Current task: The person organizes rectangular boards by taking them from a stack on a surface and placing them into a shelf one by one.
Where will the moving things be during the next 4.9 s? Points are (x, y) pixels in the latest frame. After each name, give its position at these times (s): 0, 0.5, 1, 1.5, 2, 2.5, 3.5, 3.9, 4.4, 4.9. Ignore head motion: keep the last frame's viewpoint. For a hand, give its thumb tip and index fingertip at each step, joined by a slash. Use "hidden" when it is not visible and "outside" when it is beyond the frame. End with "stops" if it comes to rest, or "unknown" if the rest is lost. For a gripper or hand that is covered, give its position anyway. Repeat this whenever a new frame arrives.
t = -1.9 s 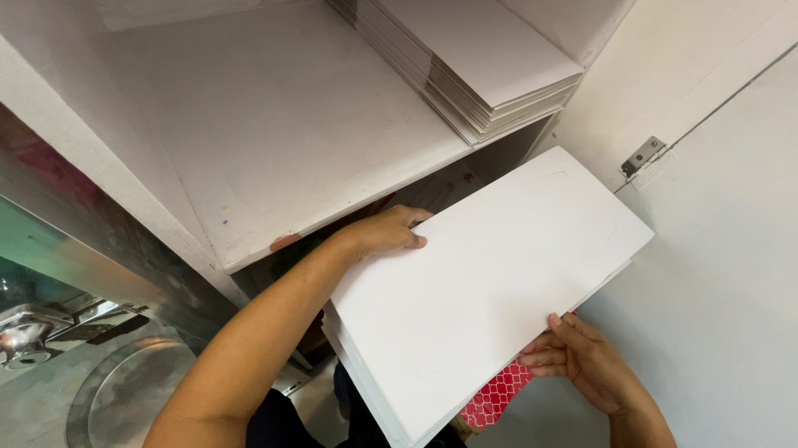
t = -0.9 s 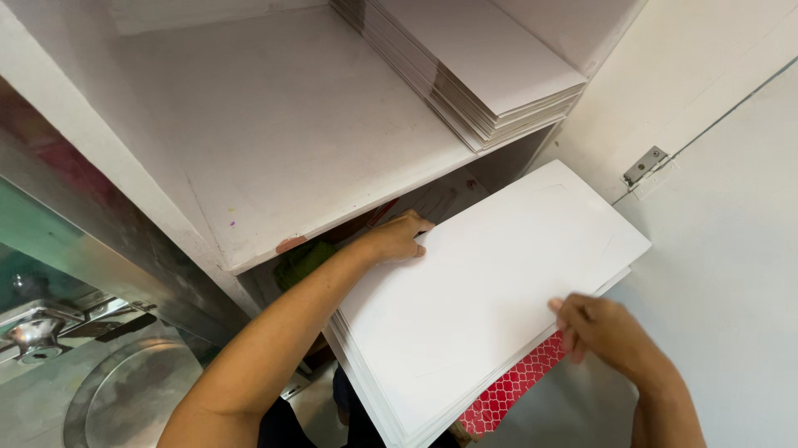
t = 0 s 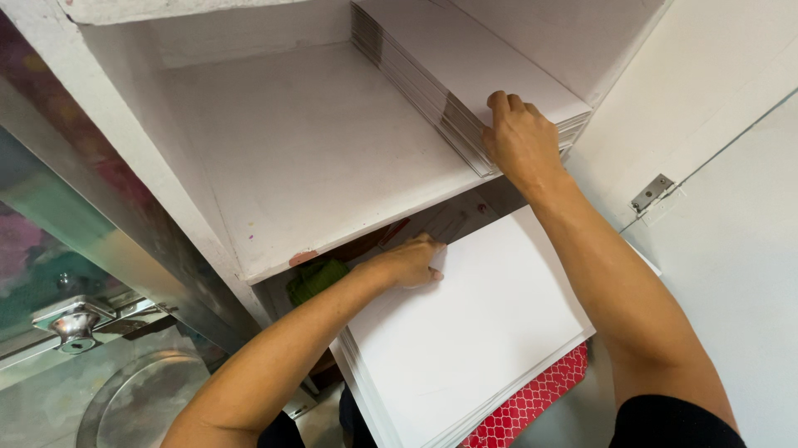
white rectangular board: (474, 60) (473, 56) (472, 51) (466, 86) (451, 105) (465, 151) (490, 226) (491, 265) (487, 298) (496, 308)
left hand: (436, 273)/(442, 247) (460, 236)/(471, 220) (446, 128)/(455, 130) (423, 100)/(411, 107) (413, 126)/(403, 114) (413, 156)/(409, 137) (424, 228)/(431, 192) (419, 238)/(440, 211) (424, 256)/(435, 231) (434, 259)/(443, 237)
right hand: (484, 132)/(496, 109) (496, 123)/(498, 105) (495, 101)/(489, 103) (452, 169)/(441, 162) (494, 149)/(500, 132) (538, 151)/(548, 141) (551, 284)/(542, 277) (533, 328)/(525, 328) (529, 361)/(529, 375) (536, 358)/(527, 376)

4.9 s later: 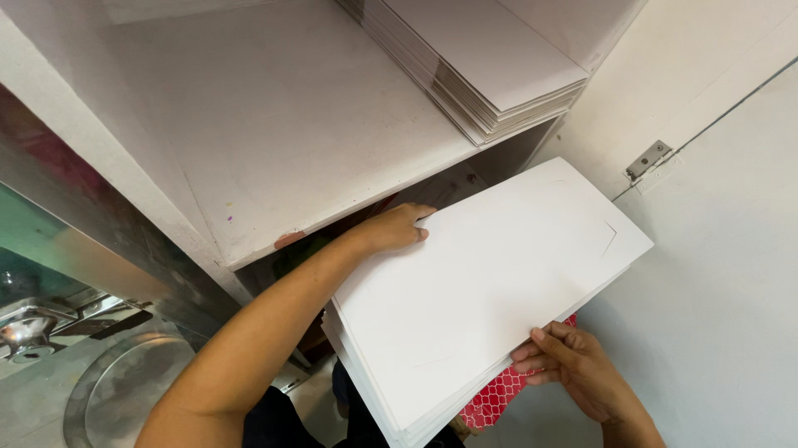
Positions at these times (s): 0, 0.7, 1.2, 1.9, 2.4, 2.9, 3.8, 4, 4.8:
white rectangular board: (478, 40) (478, 40) (478, 40) (478, 40) (478, 40) (493, 1) (486, 37) (476, 44) (477, 104)
left hand: (426, 233)/(434, 210) (439, 236)/(437, 215) (437, 238)/(437, 217) (457, 201)/(459, 186) (462, 134)/(468, 129) (448, 110)/(458, 112) (414, 60)/(405, 74) (416, 83)/(393, 74) (410, 128)/(397, 105)
right hand: (532, 330)/(523, 348) (542, 321)/(533, 351) (556, 286)/(561, 321) (480, 115)/(496, 90) (486, 101)/(501, 89) (491, 91)/(501, 87) (457, 124)/(457, 128) (425, 187)/(436, 151) (545, 110)/(549, 105)

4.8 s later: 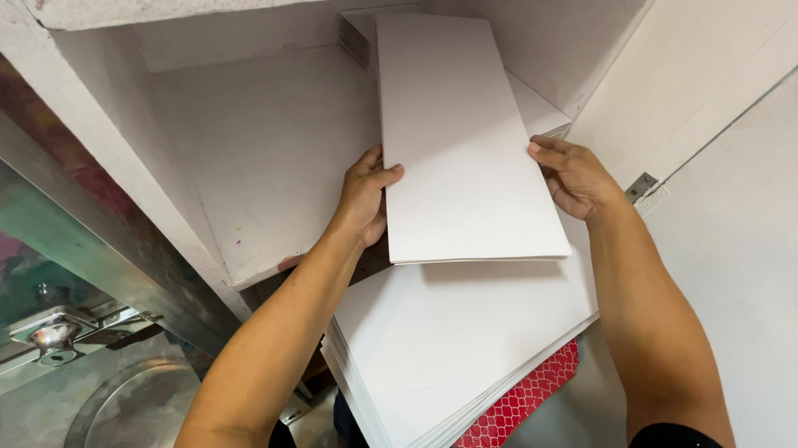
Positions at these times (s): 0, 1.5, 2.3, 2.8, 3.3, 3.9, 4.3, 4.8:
white rectangular board: (456, 143) (473, 284) (484, 309) (485, 303) (485, 312) stops
white rectangular board: (539, 112) (539, 112) (539, 112) (539, 112) (539, 112) (539, 112) (451, 71) (454, 70)
left hand: (404, 162)/(394, 142) (398, 257)/(424, 234) (419, 262)/(428, 241) (430, 263)/(421, 263) (437, 269)/(426, 248) (441, 264)/(425, 242) (463, 236)/(454, 220) (432, 140)/(444, 149)
right hand: (530, 147)/(536, 142) (522, 350)/(523, 324) (540, 346)/(516, 381) (538, 347)/(541, 377) (500, 179)/(509, 176) (473, 136)/(481, 117) (476, 126)/(480, 126) (493, 117)/(491, 125)

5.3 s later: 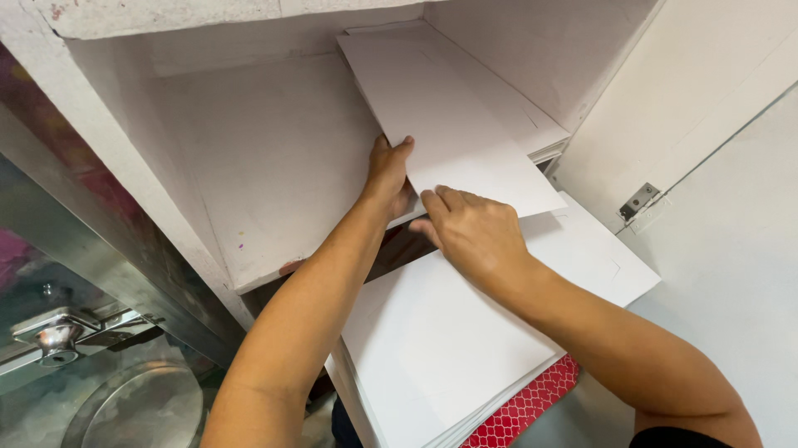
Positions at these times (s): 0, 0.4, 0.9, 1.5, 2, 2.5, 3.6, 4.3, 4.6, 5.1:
white rectangular board: (443, 124) (434, 145) (448, 174) (462, 218) (477, 276) (491, 301) (490, 312) stops
white rectangular board: (524, 118) (524, 118) (524, 118) (524, 118) (524, 118) (524, 118) (524, 118) (524, 118) (447, 82) (444, 92)
left hand: (414, 135)/(402, 136) (396, 155)/(383, 142) (400, 180)/(395, 158) (411, 215)/(414, 181) (421, 251)/(442, 225) (432, 261)/(448, 241) (431, 271)/(438, 245) (432, 263)/(434, 241) (441, 255)/(445, 234) (431, 152)/(435, 159)
right hand: (417, 225)/(430, 200) (461, 172)/(464, 156) (513, 158)/(530, 146) (537, 229)/(535, 213) (542, 315)/(539, 298) (559, 339)/(566, 351) (523, 234)/(530, 229) (477, 159)/(490, 142) (488, 147)/(490, 143) (479, 156)/(484, 159)

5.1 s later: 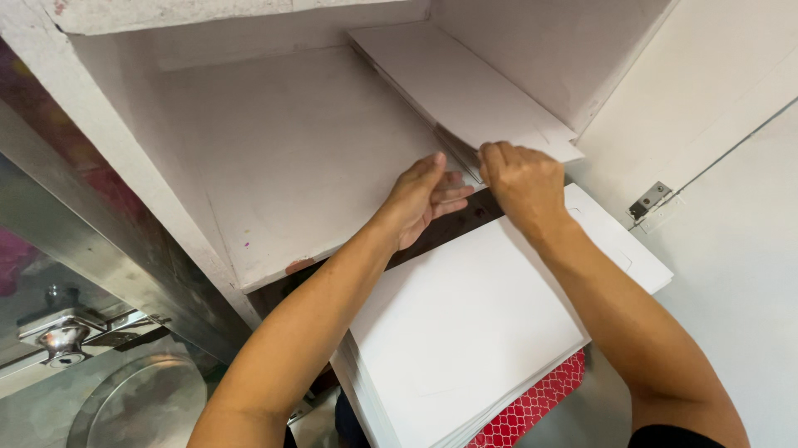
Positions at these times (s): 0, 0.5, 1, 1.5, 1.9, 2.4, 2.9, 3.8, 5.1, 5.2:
white rectangular board: (459, 92) (461, 137) (452, 160) (481, 208) (492, 246) (502, 290) (506, 306) (507, 312) stops
left hand: (439, 151)/(442, 157) (428, 155)/(397, 147) (420, 179)/(392, 152) (422, 214)/(408, 177) (428, 241)/(430, 198) (429, 262)/(445, 229) (435, 255)/(446, 235) (446, 259)/(442, 244) (462, 198)/(468, 192) (463, 193)/(468, 186)
right hand: (488, 155)/(493, 158) (449, 242)/(455, 225) (507, 211)/(502, 191) (552, 201)/(566, 181) (568, 255)/(593, 220) (573, 322)/(578, 283) (562, 344)/(567, 311) (561, 346)/(555, 325) (486, 157)/(492, 145) (486, 157)/(492, 145)

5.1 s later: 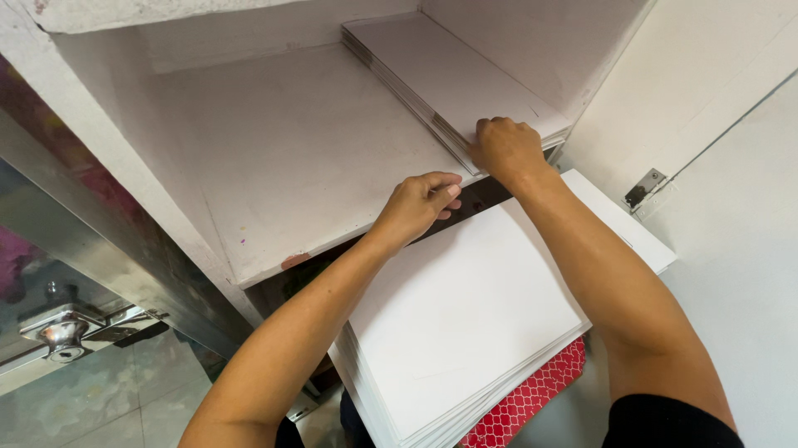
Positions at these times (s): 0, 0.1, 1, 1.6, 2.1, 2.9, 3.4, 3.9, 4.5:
white rectangular board: (451, 77) (451, 77) (452, 75) (442, 112) (437, 128) (442, 176) (458, 235) (486, 276) (500, 295)
left hand: (453, 189)/(460, 183) (454, 184)/(460, 177) (439, 159)/(438, 154) (416, 139)/(404, 139) (400, 152)/(389, 138) (386, 196)/(378, 168) (385, 235)/(389, 198) (398, 238)/(427, 212) (423, 243)/(438, 222)
right hand: (479, 148)/(485, 137) (479, 148)/(485, 137) (488, 131)/(485, 131) (448, 192)/(454, 197) (486, 152)/(489, 142) (512, 170)/(512, 159) (535, 266)/(529, 254) (530, 337)/(526, 331) (537, 359)/(538, 368)

